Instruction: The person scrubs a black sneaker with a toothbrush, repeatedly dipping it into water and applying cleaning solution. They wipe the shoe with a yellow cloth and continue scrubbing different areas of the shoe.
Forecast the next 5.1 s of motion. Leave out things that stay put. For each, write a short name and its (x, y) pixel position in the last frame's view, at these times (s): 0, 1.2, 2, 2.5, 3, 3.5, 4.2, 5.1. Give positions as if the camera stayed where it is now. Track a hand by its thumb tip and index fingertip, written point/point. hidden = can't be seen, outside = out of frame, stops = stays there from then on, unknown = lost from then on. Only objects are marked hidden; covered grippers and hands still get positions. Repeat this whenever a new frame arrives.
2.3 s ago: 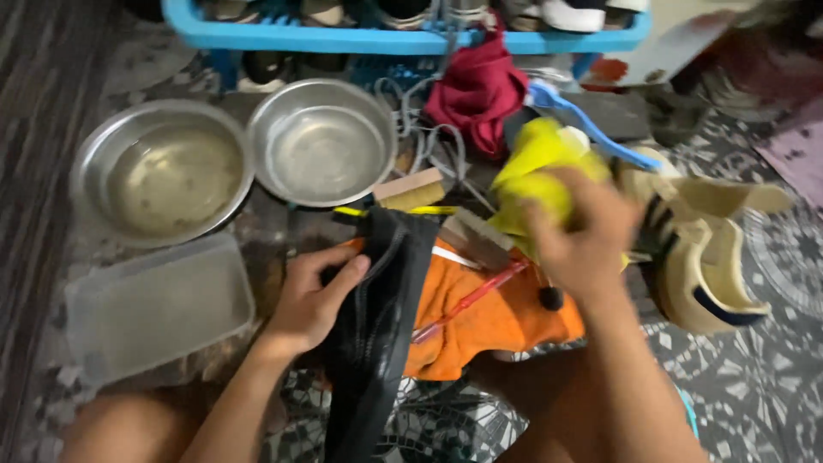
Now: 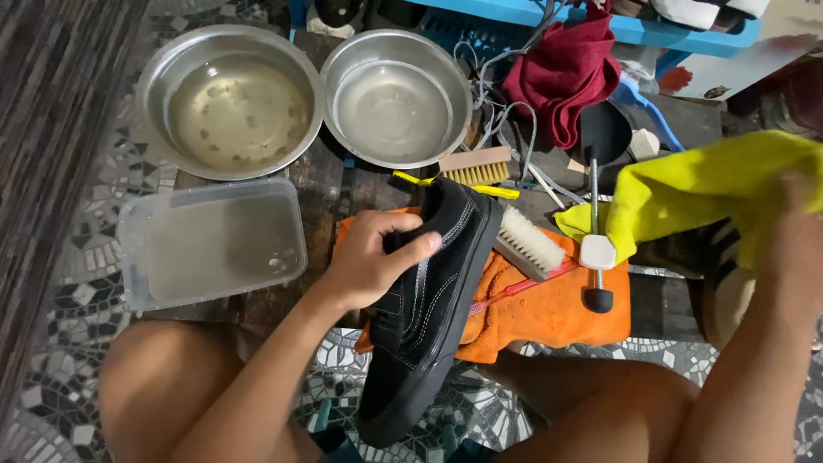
black sneaker: (428, 306) (428, 316) (435, 328) (433, 337) (434, 337) (436, 336) (426, 341) (424, 350)
red toothbrush: (517, 287) (598, 286) (470, 134) (456, 147) (452, 149) (481, 155) (513, 180) (581, 217)
left hand: (447, 234)/(414, 268) (433, 270)/(409, 288) (435, 296)/(402, 299) (455, 275)/(437, 258) (445, 277)/(427, 233) (427, 281)/(413, 233) (426, 324)/(422, 281) (454, 321)/(443, 311)

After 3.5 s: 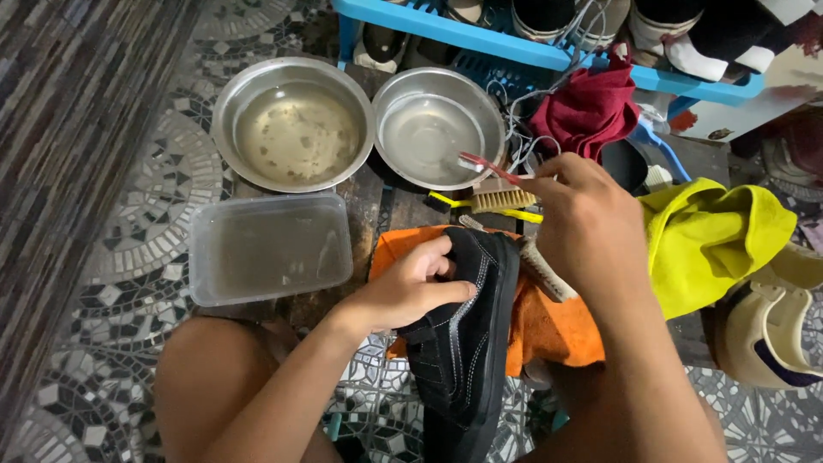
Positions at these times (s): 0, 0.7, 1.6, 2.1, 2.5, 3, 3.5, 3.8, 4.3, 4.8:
red toothbrush: (514, 180) (552, 201) (612, 236) (579, 266) (567, 276) (555, 280) (569, 257) (562, 266) (559, 276) (544, 282)
left hand: (462, 291)/(444, 248) (465, 329)/(459, 291) (494, 326)/(483, 317) (492, 329)/(488, 316) (490, 334)/(485, 317) (488, 341)/(473, 322) (491, 336)/(483, 318) (490, 338)/(482, 319) (490, 340)/(469, 321) (489, 340)/(464, 321)
right hand: (552, 197)/(520, 195) (577, 231)/(553, 214) (610, 252)/(594, 229) (589, 277)/(571, 265) (545, 298)/(576, 286) (530, 309)/(566, 288) (547, 280)/(580, 267) (535, 289)/(573, 280) (522, 297)/(581, 284) (521, 300)/(557, 284)

